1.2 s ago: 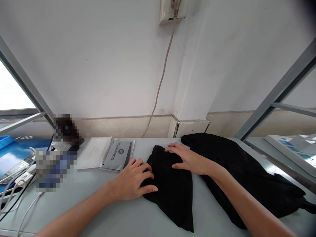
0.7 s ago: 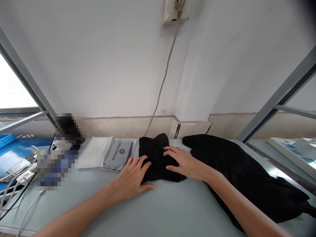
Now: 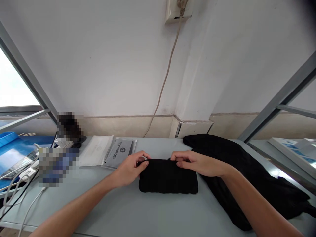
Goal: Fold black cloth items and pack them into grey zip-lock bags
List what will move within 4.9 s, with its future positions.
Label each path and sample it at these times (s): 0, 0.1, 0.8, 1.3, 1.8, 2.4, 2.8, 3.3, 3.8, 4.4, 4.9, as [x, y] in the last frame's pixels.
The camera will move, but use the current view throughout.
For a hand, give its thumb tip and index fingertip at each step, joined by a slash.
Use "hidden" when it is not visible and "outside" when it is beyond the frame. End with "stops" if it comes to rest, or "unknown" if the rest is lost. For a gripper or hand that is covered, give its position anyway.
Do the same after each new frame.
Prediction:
small black cloth: [168, 176] [168, 178] [172, 184] [167, 186] [164, 189] [160, 178] [160, 176] [161, 179] [158, 181] [157, 186] [161, 187]
grey ROCKBROS zip-lock bag: [96, 150] [96, 150] [96, 150] [96, 150] [96, 150] [96, 150] [93, 150] [124, 162] [132, 150] [144, 149] [142, 156]
left hand: [149, 161]/[151, 164] [149, 158]/[149, 157] [153, 170]/[152, 163] [157, 170]/[149, 163] [152, 160]/[144, 159] [127, 140]/[128, 140] [104, 149]/[103, 150] [134, 157]/[135, 154] [137, 156]/[139, 153] [145, 163]/[149, 164] [145, 157]/[133, 137]
right hand: [174, 163]/[176, 169] [173, 158]/[174, 164] [167, 184]/[167, 171] [158, 180]/[158, 171] [162, 190]/[151, 172] [154, 154]/[153, 157] [155, 160]/[154, 157] [154, 156]/[151, 150] [152, 162]/[148, 154] [150, 156]/[148, 157] [150, 157]/[147, 159]

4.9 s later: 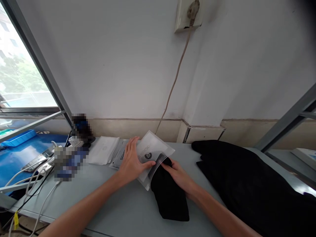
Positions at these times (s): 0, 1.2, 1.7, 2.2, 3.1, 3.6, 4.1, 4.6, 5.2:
small black cloth: [169, 190] [167, 177] [163, 167] [160, 153] [157, 152] [159, 151] [162, 153] [165, 155] [161, 167]
grey ROCKBROS zip-lock bag: [151, 157] [143, 157] [142, 156] [141, 152] [140, 151] [141, 153] [145, 156] [146, 160] [149, 169]
left hand: [152, 159]/[141, 139] [147, 155]/[146, 153] [145, 153]/[142, 154] [143, 149]/[141, 149] [141, 148]/[141, 149] [141, 149]/[140, 148] [146, 153]/[145, 152] [147, 155]/[147, 152] [147, 154]/[148, 158]
right hand: [158, 159]/[155, 161] [158, 167]/[155, 158] [159, 169]/[158, 159] [165, 154]/[168, 151] [163, 150]/[160, 167] [170, 150]/[173, 151] unknown

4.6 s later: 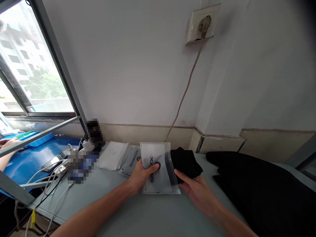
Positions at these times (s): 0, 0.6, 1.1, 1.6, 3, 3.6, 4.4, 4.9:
small black cloth: [178, 165] [174, 178] [177, 176] [177, 174] [169, 188] [168, 183] [163, 184] [159, 182]
grey ROCKBROS zip-lock bag: [159, 169] [162, 179] [164, 179] [162, 177] [167, 186] [162, 181] [161, 182] [160, 180]
left hand: [158, 163]/[158, 160] [158, 162]/[160, 167] [157, 161]/[160, 165] [155, 159]/[158, 164] [166, 172]/[166, 171] [163, 170]/[160, 166] stops
right hand: [173, 170]/[174, 159] [171, 180]/[169, 168] [173, 169]/[170, 163] [179, 163]/[176, 160] [163, 173]/[162, 167] [168, 169]/[168, 167] [163, 180]/[161, 161] [164, 179]/[159, 164]

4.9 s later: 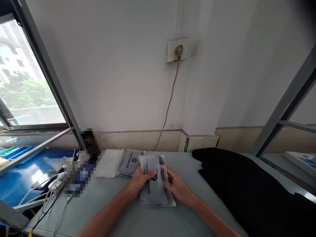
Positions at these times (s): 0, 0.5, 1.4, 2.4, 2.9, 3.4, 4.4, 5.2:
small black cloth: [156, 184] [156, 181] [157, 181] [152, 179] [150, 177] [154, 187] [162, 180] [163, 193]
grey ROCKBROS zip-lock bag: [156, 181] [155, 179] [157, 178] [153, 176] [150, 174] [154, 186] [162, 176] [162, 191]
left hand: [156, 171]/[155, 167] [155, 169]/[154, 166] [155, 169]/[156, 169] [151, 164]/[149, 162] [146, 160]/[143, 159] [144, 168]/[143, 155] [149, 165]/[146, 163] [157, 176]/[154, 174]
right hand: [159, 180]/[154, 167] [158, 175]/[159, 166] [162, 179]/[157, 166] [160, 177]/[154, 170] [160, 175]/[153, 172] [164, 177]/[161, 180] [171, 166]/[171, 157] [169, 166]/[172, 172]

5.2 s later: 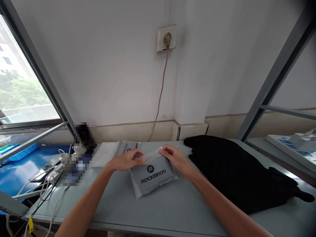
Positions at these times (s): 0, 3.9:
small black cloth: [153, 174] [138, 192]
grey ROCKBROS zip-lock bag: [153, 172] [138, 190]
left hand: [147, 160]/[145, 159] [151, 163]/[148, 167]
right hand: [159, 150]/[162, 156] [274, 125]/[253, 135]

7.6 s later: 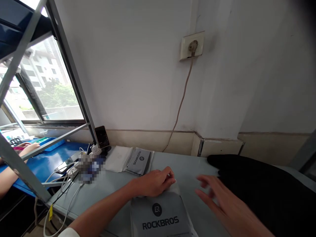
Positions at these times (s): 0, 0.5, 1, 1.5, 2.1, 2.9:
small black cloth: [159, 215] [160, 216] [179, 202] [174, 167] [167, 176] [141, 164]
grey ROCKBROS zip-lock bag: [159, 213] [160, 214] [179, 199] [174, 167] [167, 175] [142, 164]
left hand: [177, 182]/[173, 184] [176, 180]/[172, 182] [161, 176]/[156, 181] [154, 163]/[156, 165] [158, 162]/[155, 160] [147, 156]/[146, 150]
right hand: [195, 187]/[194, 181] [173, 180]/[179, 190] [191, 168]/[194, 179] [200, 160]/[198, 168] [175, 165]/[170, 170] [174, 172]/[173, 174]

